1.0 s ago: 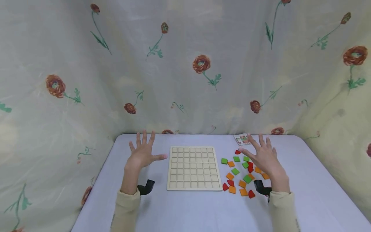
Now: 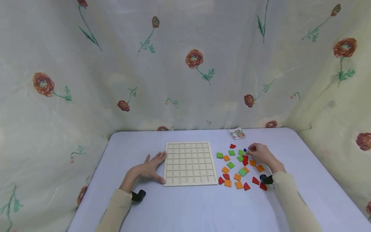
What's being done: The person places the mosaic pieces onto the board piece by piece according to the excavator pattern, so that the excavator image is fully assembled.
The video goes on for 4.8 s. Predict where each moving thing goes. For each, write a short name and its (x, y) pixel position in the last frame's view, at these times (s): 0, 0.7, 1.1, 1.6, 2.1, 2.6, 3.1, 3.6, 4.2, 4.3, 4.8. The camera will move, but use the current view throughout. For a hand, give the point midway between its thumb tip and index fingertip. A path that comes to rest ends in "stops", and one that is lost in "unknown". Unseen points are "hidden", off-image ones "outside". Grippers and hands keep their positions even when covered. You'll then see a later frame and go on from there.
blue semicircle tile: (245, 150) (244, 149) (247, 151) (246, 151) (247, 150) (248, 148) (228, 145) (208, 153) stops
right hand: (247, 149) (245, 148) (247, 149) (248, 148) (246, 147) (247, 148) (228, 146) (210, 152) (209, 152) (208, 152) (215, 152)

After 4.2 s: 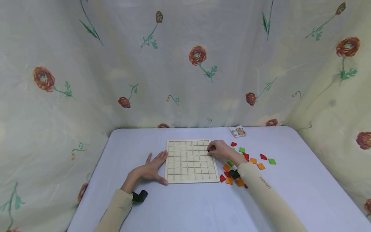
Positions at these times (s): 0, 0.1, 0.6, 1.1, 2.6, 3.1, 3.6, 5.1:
orange square tile: (227, 168) (227, 168) (227, 168) (225, 168) (214, 158) (211, 157) stops
right hand: (210, 150) (209, 149) (216, 150) (226, 164) (216, 156) (213, 155) (211, 155) (232, 150)

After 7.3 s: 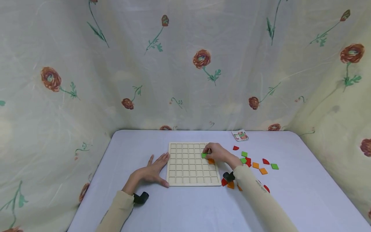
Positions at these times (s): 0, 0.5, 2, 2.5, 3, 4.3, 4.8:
green square tile: (244, 154) (244, 154) (243, 155) (225, 154) (205, 160) stops
right hand: (207, 153) (208, 151) (242, 152) (225, 152) (207, 158) (232, 162) (233, 163)

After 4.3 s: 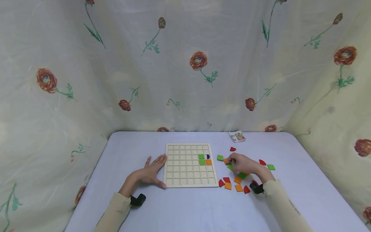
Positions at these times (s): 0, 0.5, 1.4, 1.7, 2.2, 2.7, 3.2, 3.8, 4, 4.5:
green square tile: (230, 167) (230, 167) (199, 160) (196, 161) stops
green square tile: (241, 162) (241, 162) (241, 162) (241, 162) (241, 162) (241, 162) (240, 161) (236, 161) (228, 157) (197, 159)
right hand: (230, 163) (230, 164) (202, 158) (199, 159) (198, 160) (207, 157) (237, 158) (235, 158) (227, 156) (200, 157)

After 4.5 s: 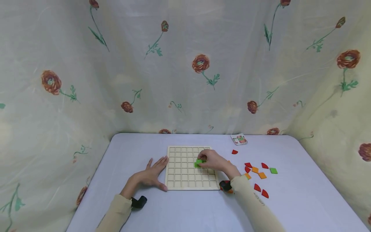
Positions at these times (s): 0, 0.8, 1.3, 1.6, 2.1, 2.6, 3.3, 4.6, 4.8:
green square tile: (199, 162) (191, 165) stops
green square tile: (222, 160) (222, 160) (221, 160) (221, 160) (220, 160) (209, 155) (192, 159) stops
right hand: (201, 159) (194, 162) (213, 154) (222, 155) (222, 158) (211, 153) (194, 156) (208, 149) (222, 149)

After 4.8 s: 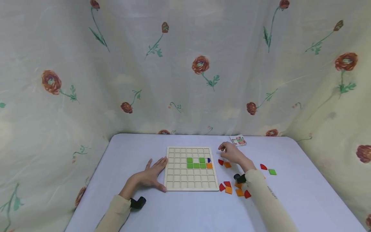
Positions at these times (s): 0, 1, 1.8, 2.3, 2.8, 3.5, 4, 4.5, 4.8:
red quarter-circle tile: (234, 154) (234, 158) (231, 156) (211, 155) (197, 159) stops
right hand: (221, 150) (234, 153) (232, 154) (214, 153) (200, 156) (200, 157) (199, 157) (213, 155) (226, 164)

